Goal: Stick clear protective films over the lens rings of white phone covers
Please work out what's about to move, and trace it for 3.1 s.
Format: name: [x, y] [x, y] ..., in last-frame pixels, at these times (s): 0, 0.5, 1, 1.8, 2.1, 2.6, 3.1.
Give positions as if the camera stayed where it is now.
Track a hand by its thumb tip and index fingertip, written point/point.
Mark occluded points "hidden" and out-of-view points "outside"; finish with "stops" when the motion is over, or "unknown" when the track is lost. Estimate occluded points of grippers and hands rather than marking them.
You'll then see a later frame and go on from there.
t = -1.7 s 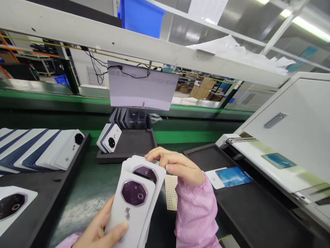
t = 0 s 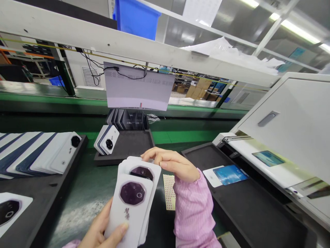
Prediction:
stack of white phone covers: [133, 204] [123, 197] [120, 199] [129, 181] [133, 196] [103, 200] [102, 235]
left hand: [124, 218]/[119, 194] [121, 207]/[113, 187] [117, 209]/[113, 189] [126, 199]/[123, 184] [134, 205]/[123, 181] [113, 202]/[123, 190] [98, 218]/[130, 206]
right hand: [161, 165]/[158, 175] [155, 170]/[135, 156] [148, 167]/[129, 154] [122, 193]/[136, 155] [125, 204]/[126, 191] [108, 219]/[110, 184] [116, 172]/[114, 158]

